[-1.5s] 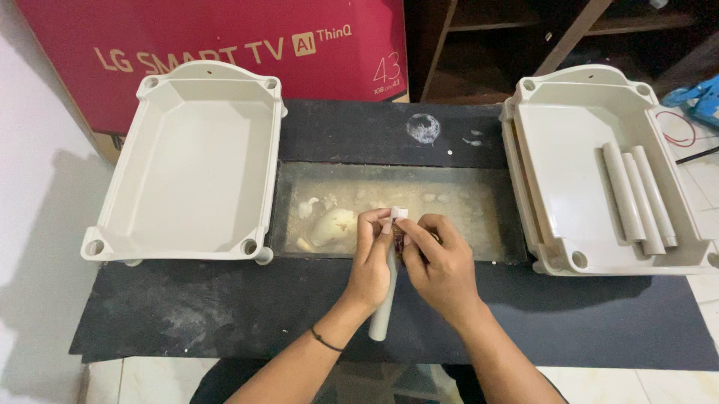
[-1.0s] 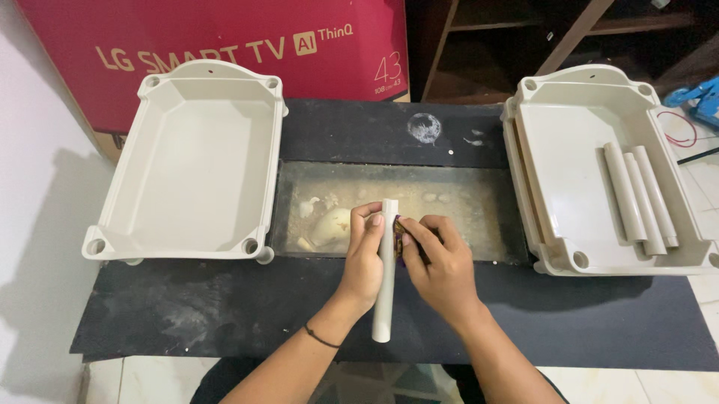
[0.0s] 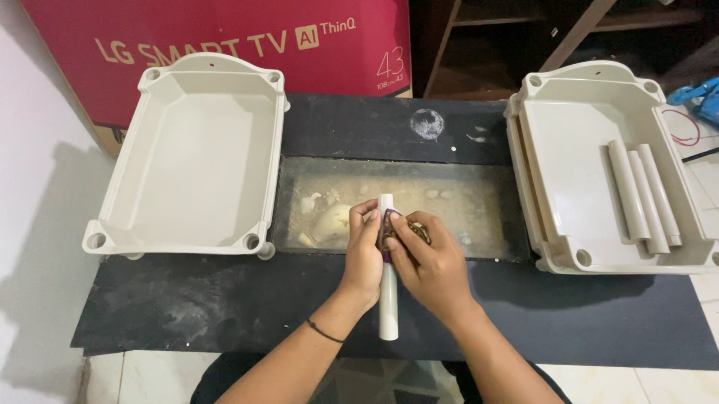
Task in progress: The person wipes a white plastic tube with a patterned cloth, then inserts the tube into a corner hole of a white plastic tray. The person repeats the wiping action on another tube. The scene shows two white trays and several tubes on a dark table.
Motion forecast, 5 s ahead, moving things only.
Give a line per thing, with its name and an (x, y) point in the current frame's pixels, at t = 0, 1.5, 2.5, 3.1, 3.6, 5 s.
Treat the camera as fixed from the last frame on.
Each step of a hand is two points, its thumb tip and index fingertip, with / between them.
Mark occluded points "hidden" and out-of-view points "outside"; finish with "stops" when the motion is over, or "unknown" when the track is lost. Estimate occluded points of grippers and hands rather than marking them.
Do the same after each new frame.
right hand: (391, 242)/(395, 217) (390, 251)/(395, 212) (401, 235)/(400, 215) (402, 231)/(400, 212) (396, 240)/(392, 219) (398, 232)/(394, 209)

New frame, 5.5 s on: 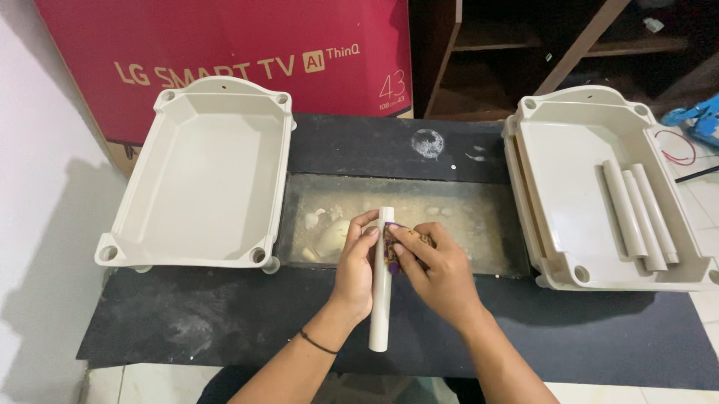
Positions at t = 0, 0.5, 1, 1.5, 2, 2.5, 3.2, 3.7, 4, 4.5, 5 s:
white plastic tube: (383, 278) (383, 279) (386, 281) (385, 279) (384, 277) (381, 257) (384, 255) (381, 249) (381, 247) (375, 242) (372, 239)
purple and gold patterned cloth: (402, 245) (399, 248) (404, 245) (400, 254) (397, 256) (397, 249) (399, 251) (400, 250) (396, 253) (391, 263) (386, 265)
left hand: (374, 231)/(383, 214) (373, 230)/(384, 214) (376, 234)/(387, 217) (373, 234)/(379, 218) (372, 229)/(381, 212) (374, 214)/(382, 198) (376, 226)/(383, 197) (374, 220)/(376, 191) (372, 218)/(375, 189) (367, 214)/(368, 184) (361, 212)/(366, 184)
right hand: (398, 249)/(392, 227) (397, 253)/(391, 231) (401, 250)/(396, 228) (401, 259)/(390, 237) (400, 259)/(387, 237) (400, 254)/(390, 231) (399, 258)/(387, 236) (398, 256)/(389, 234) (396, 259)/(386, 237) (394, 268)/(378, 247) (390, 272)/(375, 249)

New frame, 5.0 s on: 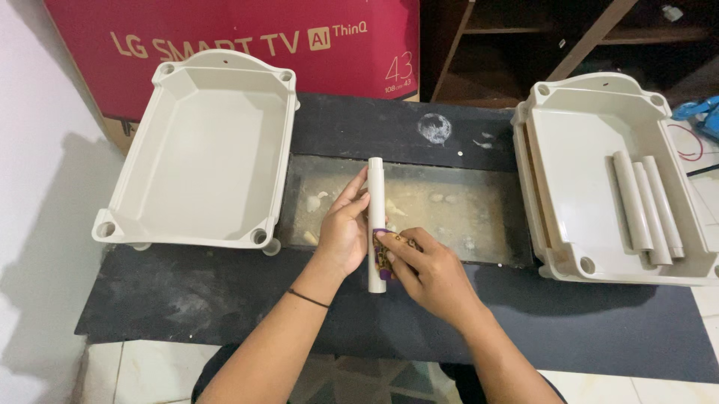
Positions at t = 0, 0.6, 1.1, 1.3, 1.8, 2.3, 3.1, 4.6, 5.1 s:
white plastic tube: (376, 224) (376, 227) (373, 225) (370, 224) (361, 217) (364, 211) (358, 209) (371, 231) (397, 267)
purple and gold patterned cloth: (391, 251) (395, 246) (385, 262) (392, 252) (375, 269) (379, 264) (372, 275) (404, 238) (414, 231)
left hand: (366, 196)/(372, 167) (367, 191)/(374, 169) (361, 189)/(368, 168) (358, 187)/(363, 165) (349, 181)/(352, 160) (357, 178)/(358, 155) (349, 175)/(351, 151) (369, 189)/(376, 170) (391, 220)/(410, 208)
right hand: (395, 258)/(380, 235) (399, 254)/(384, 229) (386, 265)/(375, 245) (393, 259)/(381, 235) (376, 274)/(362, 253) (380, 270)/(366, 248) (374, 278)/(359, 258) (409, 240)/(407, 218) (419, 230)/(417, 210)

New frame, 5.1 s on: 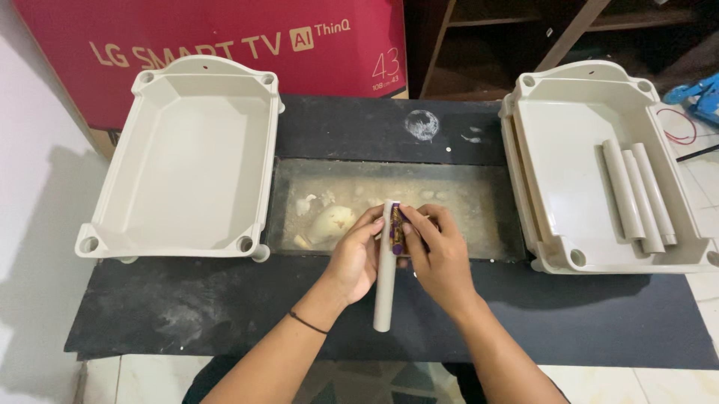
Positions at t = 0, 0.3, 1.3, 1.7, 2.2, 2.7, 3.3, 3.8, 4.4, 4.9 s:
white plastic tube: (386, 266) (387, 269) (383, 271) (382, 272) (383, 275) (384, 274) (382, 274) (383, 273) (382, 283) (380, 284)
left hand: (378, 219)/(398, 206) (379, 219)/(396, 211) (379, 222)/(397, 215) (379, 219)/(396, 213) (375, 217)/(395, 217) (377, 220)/(396, 219) (379, 218)/(399, 214) (380, 219)/(399, 214) (377, 223)/(397, 224) (376, 223)/(400, 225)
right hand: (406, 228)/(403, 208) (399, 234)/(401, 215) (403, 236)/(399, 213) (401, 239)/(394, 217) (400, 240)/(392, 217) (407, 234)/(399, 211) (407, 235)/(397, 213) (404, 242)/(393, 217) stops

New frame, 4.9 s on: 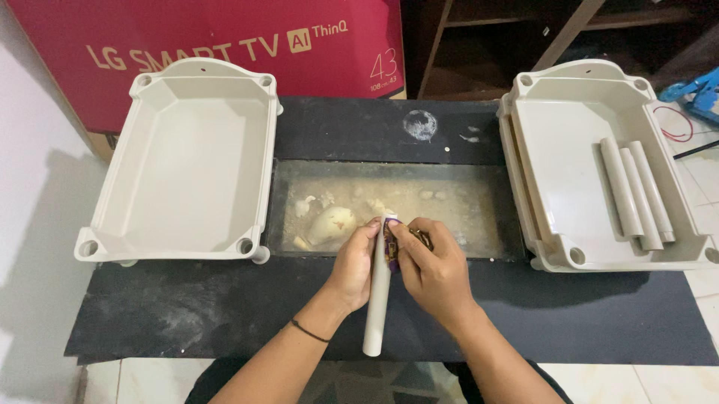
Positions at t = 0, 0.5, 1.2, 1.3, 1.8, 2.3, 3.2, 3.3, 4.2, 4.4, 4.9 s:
purple and gold patterned cloth: (402, 241) (405, 240) (391, 243) (395, 240) (392, 242) (402, 239) (403, 239) (398, 240) (393, 241) (398, 239) (388, 246)
left hand: (374, 224)/(399, 226) (376, 223)/(395, 226) (367, 216)/(390, 216) (368, 213)/(391, 214) (371, 212)/(392, 209) (368, 214)/(392, 214) (364, 213)/(391, 217) (364, 212)/(390, 216) stops
right hand: (403, 245)/(395, 222) (406, 242)/(399, 219) (390, 247)/(385, 224) (391, 245)/(388, 221) (398, 247)/(387, 221) (404, 243)/(390, 217) (402, 246)/(391, 220) (401, 250)/(388, 221) (396, 251)/(383, 222) (398, 246)/(386, 220) (391, 254)/(377, 225)

